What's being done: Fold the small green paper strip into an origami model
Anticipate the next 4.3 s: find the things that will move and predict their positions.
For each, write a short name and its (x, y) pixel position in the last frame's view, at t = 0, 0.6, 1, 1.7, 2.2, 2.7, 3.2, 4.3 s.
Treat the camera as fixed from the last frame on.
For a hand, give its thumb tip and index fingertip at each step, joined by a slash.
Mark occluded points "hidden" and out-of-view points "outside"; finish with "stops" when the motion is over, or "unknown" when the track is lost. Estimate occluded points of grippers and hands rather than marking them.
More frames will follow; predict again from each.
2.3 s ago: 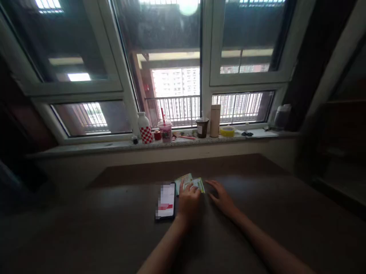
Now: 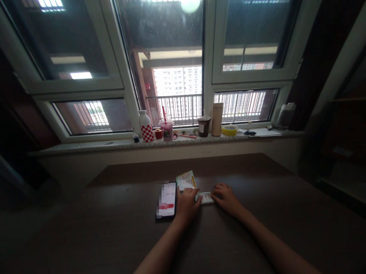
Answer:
left hand: (201, 196)/(201, 191) (203, 199)/(204, 199) (205, 199)/(204, 198) (203, 202)/(203, 197) stops
right hand: (211, 196)/(210, 197) (213, 196)/(207, 191) (211, 199)/(208, 199) (211, 197)/(206, 193) (209, 197)/(205, 193) stops

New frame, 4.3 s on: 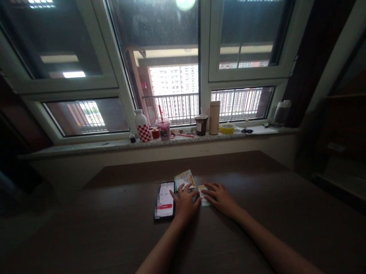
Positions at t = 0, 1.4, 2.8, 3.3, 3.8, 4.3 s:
right hand: (206, 197)/(201, 191) (209, 191)/(206, 188) (212, 201)/(206, 189) (213, 204)/(208, 189) (212, 195)/(209, 194) (211, 190)/(207, 187)

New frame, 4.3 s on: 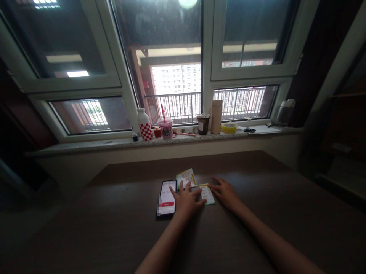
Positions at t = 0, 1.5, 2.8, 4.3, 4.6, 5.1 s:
right hand: (212, 189)/(208, 185) (211, 191)/(209, 187) (215, 200)/(211, 189) (211, 188)/(208, 184) (211, 189)/(209, 184) (212, 196)/(209, 186)

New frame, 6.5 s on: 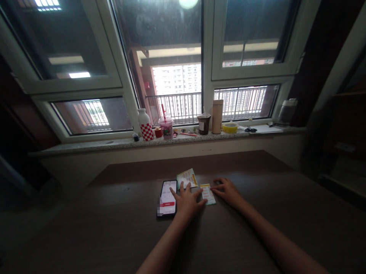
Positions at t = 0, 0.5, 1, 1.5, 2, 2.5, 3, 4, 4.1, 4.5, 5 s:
left hand: (207, 200)/(202, 190) (207, 200)/(203, 190) (205, 198)/(201, 189) (201, 195)/(200, 189) (201, 196)/(201, 191) (202, 196)/(201, 192) (205, 197)/(201, 193) (205, 198)/(201, 184) (204, 198)/(205, 187) (211, 206)/(208, 193) (208, 199)/(208, 196)
right hand: (213, 190)/(210, 189) (212, 188)/(209, 184) (210, 202)/(209, 195) (210, 200)/(209, 197) (212, 203)/(210, 198) (211, 197)/(212, 199) (213, 198)/(210, 194) (217, 195)/(212, 192) (216, 196)/(211, 193) (216, 204)/(210, 193) (216, 198)/(214, 198)

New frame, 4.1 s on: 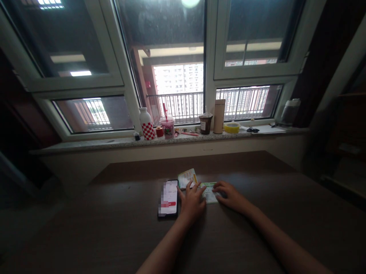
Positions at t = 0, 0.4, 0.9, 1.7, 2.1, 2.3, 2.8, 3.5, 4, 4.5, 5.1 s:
left hand: (205, 199)/(207, 187) (212, 207)/(209, 193) (209, 200)/(210, 196) (205, 194)/(206, 185) (206, 195)/(209, 193) (208, 197)/(210, 195) (209, 198)/(210, 194) (212, 200)/(214, 198) (207, 198)/(207, 197) stops
right hand: (217, 197)/(212, 193) (217, 205)/(212, 193) (217, 199)/(215, 198) (217, 189)/(214, 186) (218, 190)/(214, 189) (219, 190)/(213, 190) (216, 196)/(213, 194) (215, 193)/(210, 190) (215, 195)/(209, 191) stops

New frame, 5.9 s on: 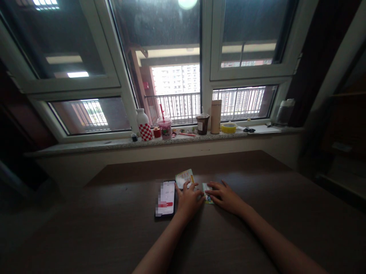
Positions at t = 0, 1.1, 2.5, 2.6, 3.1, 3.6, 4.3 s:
right hand: (211, 197)/(205, 193) (212, 190)/(211, 189) (213, 196)/(211, 190) (211, 196)/(208, 190) (212, 197)/(207, 190) (211, 197)/(207, 189) (210, 199)/(206, 192)

